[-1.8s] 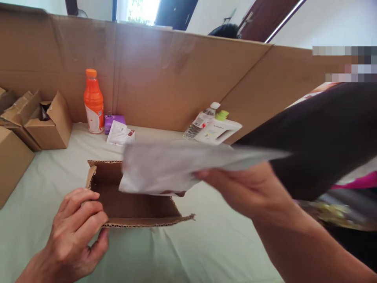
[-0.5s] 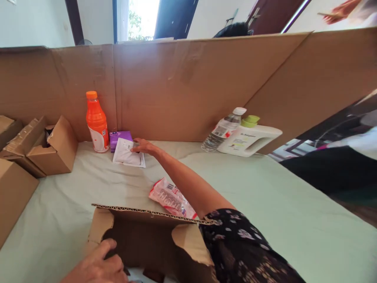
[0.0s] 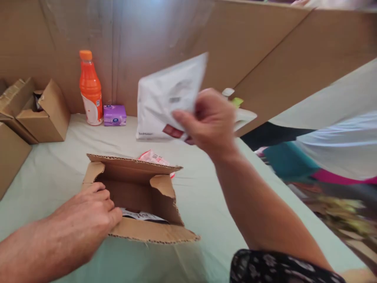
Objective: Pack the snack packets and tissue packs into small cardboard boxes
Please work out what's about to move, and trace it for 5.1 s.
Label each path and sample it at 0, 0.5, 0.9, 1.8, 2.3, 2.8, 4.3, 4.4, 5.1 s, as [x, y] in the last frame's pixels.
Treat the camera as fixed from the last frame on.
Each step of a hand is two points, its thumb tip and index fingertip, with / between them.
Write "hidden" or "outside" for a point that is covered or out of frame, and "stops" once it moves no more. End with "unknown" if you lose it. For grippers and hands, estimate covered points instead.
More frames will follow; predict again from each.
small cardboard box: [138, 200] [135, 195] [133, 195] [132, 193] [132, 191] [135, 193] [128, 185] [132, 185] [135, 190]
white snack pouch: [168, 101] [131, 201] [126, 209] [139, 203] [139, 203] [139, 203] hidden hidden hidden
pink snack packet: [154, 160] [154, 160] [154, 160] [161, 170] [201, 160] [125, 182] [143, 184] [143, 184] hidden
left hand: [99, 224]/[108, 232] [101, 220]/[105, 224] [97, 222]/[110, 217] unknown
right hand: [170, 112]/[187, 118] [150, 195]/[156, 208] [139, 207]/[132, 212] [162, 164]/[164, 161] [204, 157]/[211, 162] [142, 186]/[142, 196] [193, 217]/[181, 179] [177, 197]/[193, 163] [163, 210]/[160, 184]

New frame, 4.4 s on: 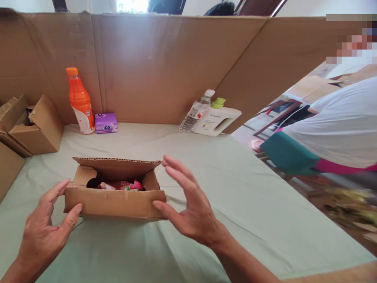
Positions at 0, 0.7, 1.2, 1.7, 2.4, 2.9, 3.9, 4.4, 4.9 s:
small cardboard box: [117, 191] [120, 196] [51, 201] [7, 182] outside stops
left hand: [75, 205]/[65, 180] [84, 213]/[89, 192] [28, 235]/[24, 218] [2, 214]/outside [56, 238]/[60, 218] [49, 259]/[52, 232] [57, 274]/[53, 255] [14, 268]/[11, 246] outside
right hand: [159, 200]/[166, 166] [153, 215]/[148, 189] [100, 185]/[87, 172] [49, 182]/[42, 165] [68, 237]/[65, 216] [75, 267]/[77, 238] [80, 281]/[78, 255] [74, 237]/[69, 233] [44, 153]/[26, 139]

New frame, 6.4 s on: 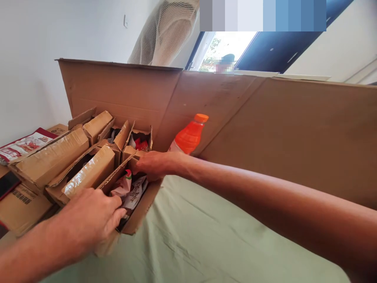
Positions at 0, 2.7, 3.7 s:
small cardboard box: [127, 197] [114, 192] [110, 190]
left hand: [119, 209]/[116, 215] [134, 170]/[132, 162] [135, 169]/[132, 161]
right hand: [146, 173]/[135, 176] [130, 139]/[133, 135] unknown

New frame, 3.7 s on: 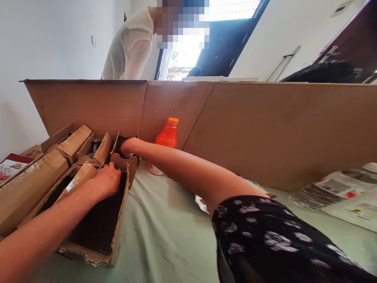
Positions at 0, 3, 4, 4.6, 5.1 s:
small cardboard box: [97, 216] [102, 222] [105, 224] stops
red snack bag: hidden [136, 129] [225, 182] stops
taped small cardboard box: [74, 185] [74, 185] [74, 185] [64, 214] [68, 212]
small cardboard box with torn flaps: [97, 149] [97, 149] [97, 149] [92, 157] [89, 158]
left hand: [121, 185]/[118, 177] [126, 185]/[123, 176] [87, 144]/[92, 141] [89, 176]/[87, 169] [90, 177]/[88, 171]

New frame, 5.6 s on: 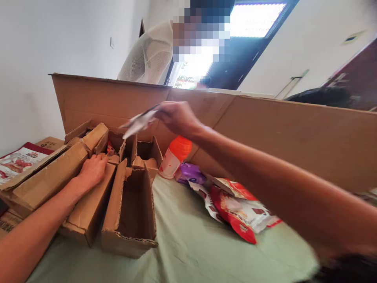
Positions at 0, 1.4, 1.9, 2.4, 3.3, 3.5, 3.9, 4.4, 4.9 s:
white pouch with chocolate print: [140, 122] [227, 211] hidden hidden hidden hidden hidden hidden hidden
red and yellow snack bag: [110, 149] hidden hidden hidden hidden outside stops
taped small cardboard box: [91, 203] [86, 211] [75, 217] [77, 216] [82, 200] [79, 204] stops
white snack pouch: hidden hidden [82, 192] [82, 198] [160, 231] [188, 244] outside stops
red and yellow snack bag: hidden hidden [68, 225] [68, 225] [68, 225] [81, 198] [83, 195] [222, 144] [245, 190]
left hand: [108, 170]/[106, 163] [77, 184]/[92, 171] [63, 231]/[74, 211] [73, 236]/[73, 223] [79, 232]/[76, 224] [78, 233]/[75, 225] [80, 233]/[76, 226] [59, 245]/[8, 251] [22, 207]/[2, 189]

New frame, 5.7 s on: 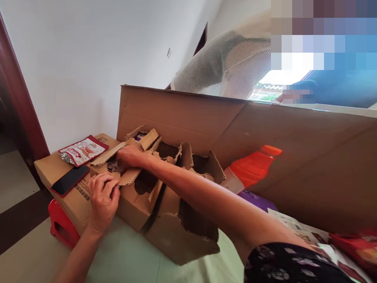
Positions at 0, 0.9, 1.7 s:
long taped cardboard box: [113, 169] [128, 161] [128, 161]
shiny red and gold snack bag: [113, 166] [295, 167] outside
left hand: [114, 184]/[119, 182] [117, 177]/[114, 162] [152, 141]/[147, 138]
right hand: [122, 162]/[118, 165] [328, 150]/[337, 152] [180, 140]/[169, 136]

